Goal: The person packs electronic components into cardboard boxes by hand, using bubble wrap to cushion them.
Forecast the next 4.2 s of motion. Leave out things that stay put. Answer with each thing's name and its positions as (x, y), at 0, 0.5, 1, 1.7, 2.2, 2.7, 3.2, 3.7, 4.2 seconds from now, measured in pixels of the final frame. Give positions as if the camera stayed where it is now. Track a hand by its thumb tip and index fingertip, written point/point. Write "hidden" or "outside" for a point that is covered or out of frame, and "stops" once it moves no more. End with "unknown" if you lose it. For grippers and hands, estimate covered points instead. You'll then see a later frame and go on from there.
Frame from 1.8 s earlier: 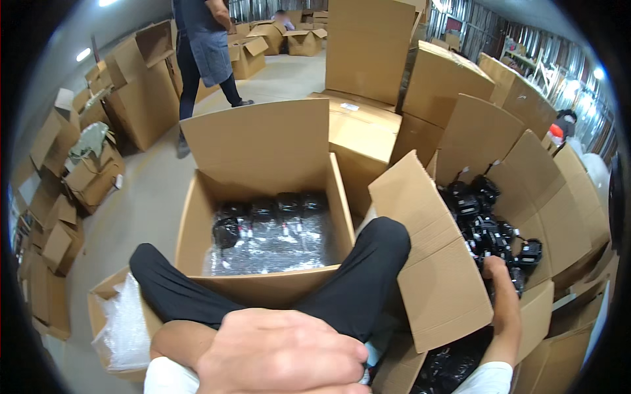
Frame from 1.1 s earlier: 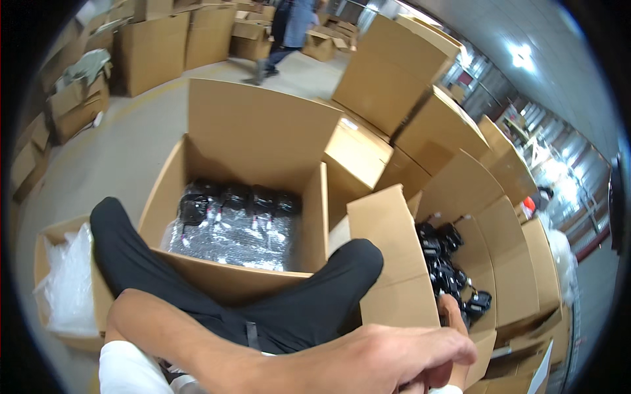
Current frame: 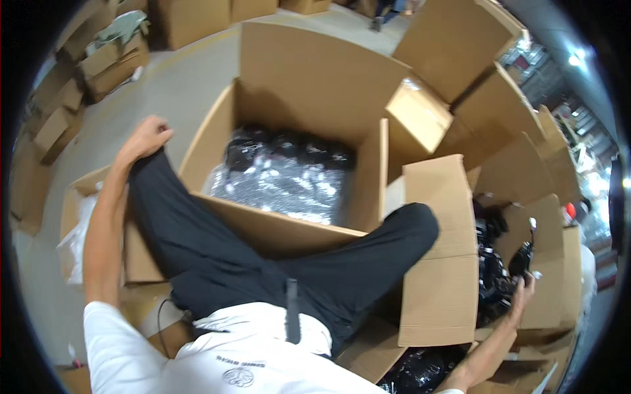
black plastic component with wire connector: (521, 259) (542, 231) (539, 120) (281, 74) (254, 106) (253, 137) (286, 121) (309, 157) (288, 150)
black plastic component with wire connector: (501, 287) (517, 264) (511, 177) (296, 145) (274, 164) (267, 186) (273, 188) (253, 201) (240, 182)
left hand: (170, 132)/(165, 133) (151, 133)/(145, 137) (232, 126)/(229, 124) (319, 123)/(315, 125) (269, 114)/(298, 131) (283, 141)/(294, 168) (304, 155)/(301, 168) (276, 165)/(266, 179) (267, 137)/(271, 135)
right hand: (521, 276)/(523, 270) (540, 253)/(544, 248) (546, 158)/(549, 149) (307, 92)/(309, 85) (274, 114)/(274, 108) (280, 134)/(277, 135) (310, 131)/(307, 126) (331, 145)/(323, 145) (295, 132)/(297, 131)

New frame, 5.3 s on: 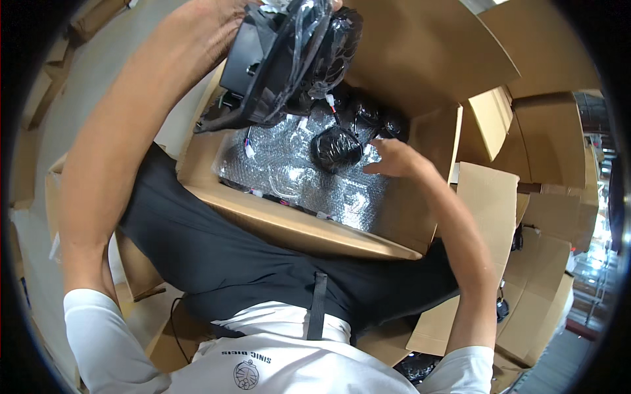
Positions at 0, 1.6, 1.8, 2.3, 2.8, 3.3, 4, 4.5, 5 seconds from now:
black plastic component with wire connector: (336, 150) hidden hidden (310, 135) (307, 127) stops
black plastic component with wire connector: (337, 47) hidden hidden (300, 29) (342, 24) (385, 96) (362, 153) (356, 147) (345, 138)
black plastic component with wire connector: (271, 64) (248, 68) (261, 72) (245, 58) (257, 62) (260, 110) (271, 100) (320, 58) (390, 89)
left hand: outside outside outside outside outside (329, 24)/(319, 41) (321, 6)/(316, 25) outside/(327, 5) (383, 62)/(359, 24)
right hand: (365, 172)/(376, 148) (300, 127)/(309, 113) (308, 167)/(317, 120) (302, 145)/(321, 112) (369, 48)/(346, 45) (404, 98)/(395, 96) (371, 160)/(387, 149) (357, 100)/(296, 115) (413, 91)/(393, 85)

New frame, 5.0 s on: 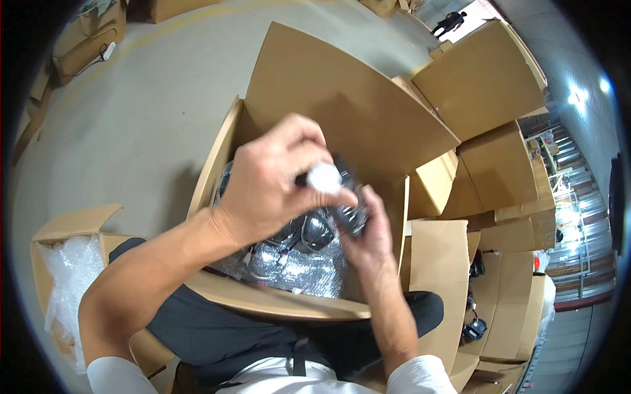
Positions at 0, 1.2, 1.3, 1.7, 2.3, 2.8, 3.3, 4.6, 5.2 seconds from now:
black plastic component with wire connector: (349, 204) (351, 236) (342, 229) (348, 235) stops
black plastic component with wire connector: hidden hidden hidden (252, 202) (324, 160) (231, 246) hidden (298, 373) (298, 373)
left hand: (346, 200)/(327, 164) (347, 131)/(311, 138) (343, 120)/(310, 145) (271, 72)/(288, 124) (353, 174)/(340, 151) (319, 160)/(295, 145) (316, 160)/(296, 141) unknown
right hand: (365, 188)/(349, 183) (352, 253)/(363, 231) (339, 243)/(351, 219) (260, 243)/(264, 212) (398, 151)/(365, 143) (257, 233)/(262, 225) (233, 261)/(240, 257) (325, 273)/(331, 262) (323, 274)/(329, 262)

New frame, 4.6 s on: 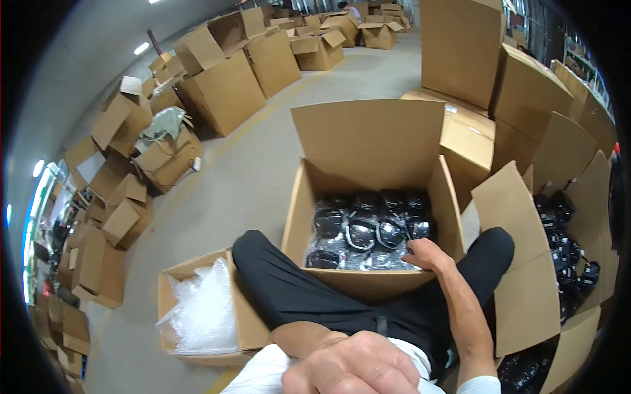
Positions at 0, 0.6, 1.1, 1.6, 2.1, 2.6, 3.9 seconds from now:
left hand: outside (399, 393)/outside (388, 385)/outside outside (391, 387)/(389, 378) (365, 235)/(373, 232) outside

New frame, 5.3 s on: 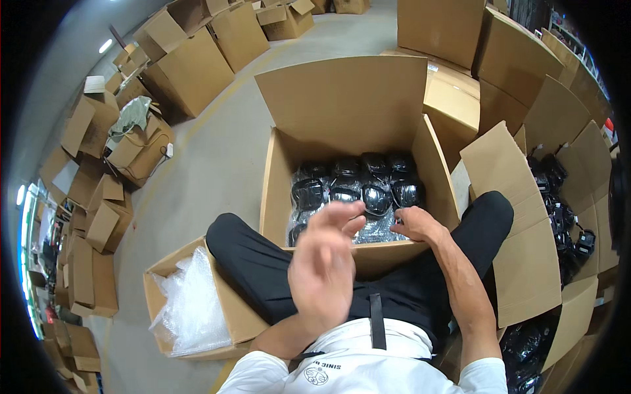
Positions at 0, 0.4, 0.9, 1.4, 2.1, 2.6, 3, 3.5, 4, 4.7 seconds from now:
left hand: (346, 252)/(351, 246) (275, 184)/(288, 182) (212, 136)/(223, 139) (235, 138)/(244, 141) (304, 158)/(311, 172) (345, 180)/(349, 198) (378, 227)/(378, 232) (315, 163)/(327, 179) (340, 181)/(347, 194) (340, 184)/(345, 196)
right hand: (393, 229)/(400, 222) (394, 229)/(401, 222) (393, 230)/(400, 220) (393, 229)/(399, 220) (362, 224)/(360, 216) (337, 241)/(343, 235) (354, 226)/(360, 211) (392, 244)/(382, 236) (549, 365)/outside unknown

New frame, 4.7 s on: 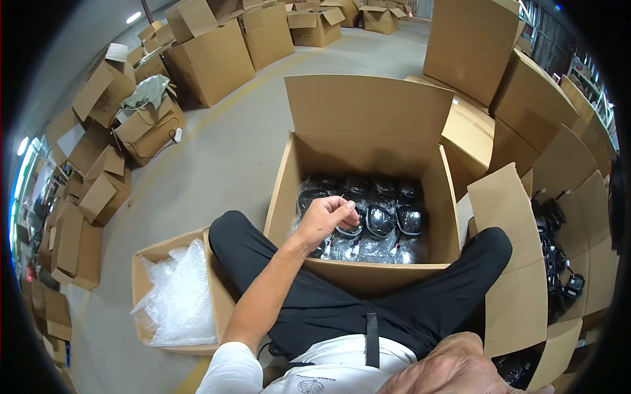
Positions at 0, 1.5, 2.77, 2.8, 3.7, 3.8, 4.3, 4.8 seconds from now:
bunch of black wired components: (550, 213) (550, 213) (550, 213) (550, 213) (547, 217) (549, 215) (573, 195) (490, 148)
left hand: (352, 203)/(354, 215) (395, 219)/(386, 218) (411, 288)/(419, 272) (412, 288)/(419, 272) (413, 289)/(418, 273) (413, 290)/(417, 275) (418, 288)/(423, 272) (467, 142)/(480, 149)

